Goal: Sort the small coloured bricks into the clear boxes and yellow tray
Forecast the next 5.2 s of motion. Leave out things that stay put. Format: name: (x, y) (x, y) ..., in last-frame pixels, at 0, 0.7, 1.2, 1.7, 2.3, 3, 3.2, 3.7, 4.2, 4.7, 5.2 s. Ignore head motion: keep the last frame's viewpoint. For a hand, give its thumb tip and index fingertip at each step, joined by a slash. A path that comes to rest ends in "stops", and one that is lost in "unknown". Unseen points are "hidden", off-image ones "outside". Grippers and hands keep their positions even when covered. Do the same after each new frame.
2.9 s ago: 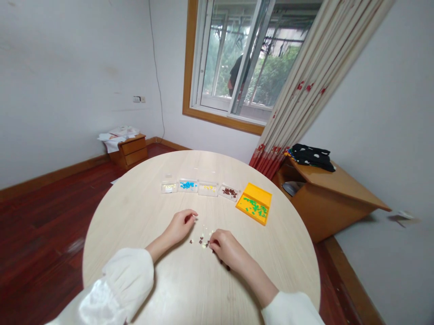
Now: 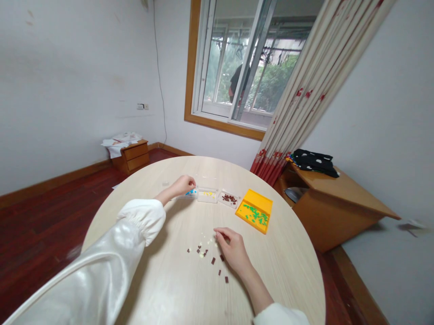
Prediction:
first bunch of cream bricks: (208, 240) (208, 240) (208, 240) (209, 239) (229, 222) (189, 223) (178, 223) (193, 235) (169, 198) hidden hidden
left hand: (191, 187)/(194, 188) (169, 202)/(169, 198) (182, 213)/(184, 209) (200, 236)/(207, 235) (201, 220)/(207, 226) (186, 214)/(176, 222) (180, 214)/(178, 214) (193, 219)/(206, 228) (165, 191)/(175, 192) (164, 180)/(168, 182) (195, 218)/(194, 221)
right hand: (217, 233)/(211, 232) (223, 233)/(217, 231) (213, 249)/(208, 237) (213, 241)/(206, 240) (229, 223)/(229, 220) (209, 237)/(203, 235) (208, 245)/(199, 238) (211, 228)/(206, 220) (215, 227)/(211, 219) (207, 238)/(200, 232) (203, 235)/(197, 238)

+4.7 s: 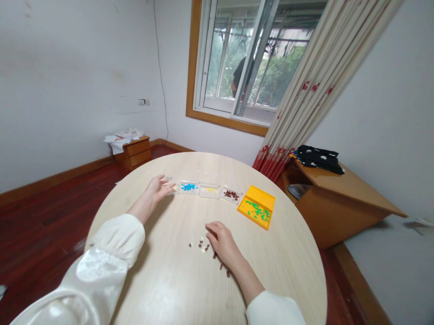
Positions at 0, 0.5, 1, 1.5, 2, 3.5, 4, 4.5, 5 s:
left hand: (166, 176)/(171, 178) (197, 214)/(196, 216) (195, 217)/(202, 221) (171, 172)/(173, 172) (174, 177)/(174, 180) unknown
right hand: (209, 233)/(202, 227) (205, 230)/(199, 233) (207, 224)/(200, 220) (204, 240)/(196, 241) (204, 240)/(199, 244) (207, 229)/(200, 226) (193, 248)/(188, 247) (200, 230)/(195, 228) (202, 254)/(199, 254)

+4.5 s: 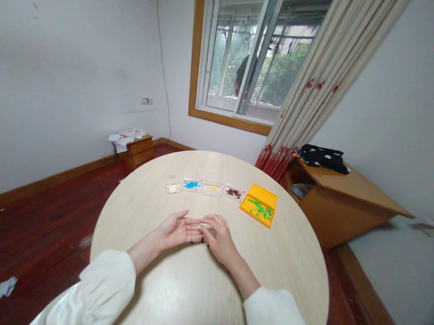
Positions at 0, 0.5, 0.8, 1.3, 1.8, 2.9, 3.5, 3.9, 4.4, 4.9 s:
second bunch of cream bricks: (205, 247) (205, 247) (183, 226) (184, 227) (191, 235) (179, 195) hidden hidden hidden hidden
first bunch of brown bricks: (202, 241) (202, 241) (202, 241) (202, 241) (202, 241) (202, 241) (202, 241) (199, 242) (217, 223) (203, 224)
left hand: (192, 213)/(202, 221) (185, 216)/(189, 212) (186, 217)/(192, 218) (184, 217)/(193, 219) (189, 222)/(200, 227) (173, 192)/(182, 192) (185, 193)/(187, 193) (192, 244)/(195, 240) (195, 233)/(196, 238) (203, 218)/(206, 215)
right hand: (203, 227)/(198, 224) (205, 250)/(202, 249) (207, 241)/(203, 244) (205, 245)/(201, 249) (201, 232)/(196, 226) (214, 222)/(209, 216) (213, 229)/(206, 229) (202, 244)/(195, 246) (217, 220)/(217, 219) (217, 218)/(216, 217)

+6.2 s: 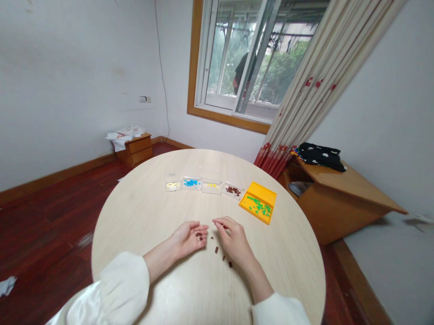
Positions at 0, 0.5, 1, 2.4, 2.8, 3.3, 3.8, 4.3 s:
first bunch of brown bricks: (199, 236) (212, 197) hidden hidden hidden hidden hidden hidden
second bunch of brown bricks: (223, 257) (223, 257) (223, 257) (223, 257) (223, 257) (202, 236) (203, 239) (204, 240)
left hand: (201, 223)/(203, 224) (213, 188)/(215, 189) (228, 169)/(232, 171) (198, 202)/(205, 204) (198, 212)/(206, 212) (200, 218)/(210, 223) (203, 223)/(212, 227) (204, 226)/(211, 227)
right hand: (217, 224)/(210, 224) (226, 235)/(222, 238) (224, 236)/(218, 239) (215, 236)/(209, 241) (216, 230)/(210, 231) (215, 231)/(210, 228) (222, 240)/(217, 245) (230, 261)/(225, 267)

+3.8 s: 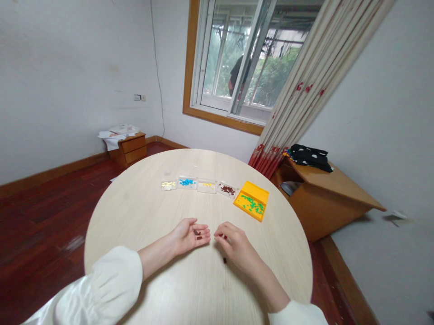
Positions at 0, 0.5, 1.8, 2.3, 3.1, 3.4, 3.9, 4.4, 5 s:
right hand: (216, 237)/(212, 241) (224, 257)/(220, 262) (249, 267)/(242, 268) (244, 259)/(237, 258) (233, 236)/(229, 239) (239, 230)/(234, 233) (235, 210)/(238, 219) (214, 206)/(211, 196) (191, 176)/(188, 163)

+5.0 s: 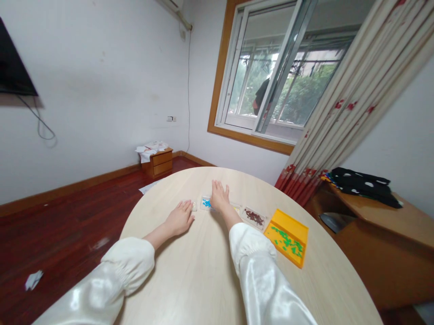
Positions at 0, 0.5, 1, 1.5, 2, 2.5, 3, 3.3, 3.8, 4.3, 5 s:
clear box of cream bricks: (193, 206) (180, 201) stops
clear box of blue bricks: (207, 203) (202, 239) (196, 239) (195, 239) (200, 218) stops
clear box of yellow bricks: (231, 209) (231, 209) (231, 209) (231, 209) (227, 215) (224, 238) (221, 238) (215, 226) stops
clear box of brown bricks: (254, 218) (254, 218) (254, 218) (254, 218) (254, 218) (254, 218) (253, 216) (244, 227) (240, 257) (237, 251) (233, 248)
yellow hinged tray of green bricks: (288, 237) (288, 237) (288, 237) (288, 237) (288, 237) (288, 237) (288, 237) (288, 237) (288, 237) (284, 236) (278, 241)
left hand: (194, 216)/(194, 205) (197, 206)/(195, 194) (191, 249)/(190, 211) (191, 251)/(196, 229) (196, 225)/(198, 210) (225, 258)/(227, 233) (214, 247)/(218, 235) (208, 233)/(212, 224) (231, 273)/(240, 247) (224, 260)/(236, 248) (221, 257)/(231, 244)
right hand: (215, 197)/(213, 183) (201, 213)/(200, 211) (200, 221)/(197, 220) (199, 245)/(192, 237) (236, 206)/(229, 198) (223, 257)/(222, 235) (259, 203)/(256, 192) (249, 223)/(245, 223) (236, 284)/(232, 257) (296, 229)/(303, 225) (316, 257)/(303, 243)

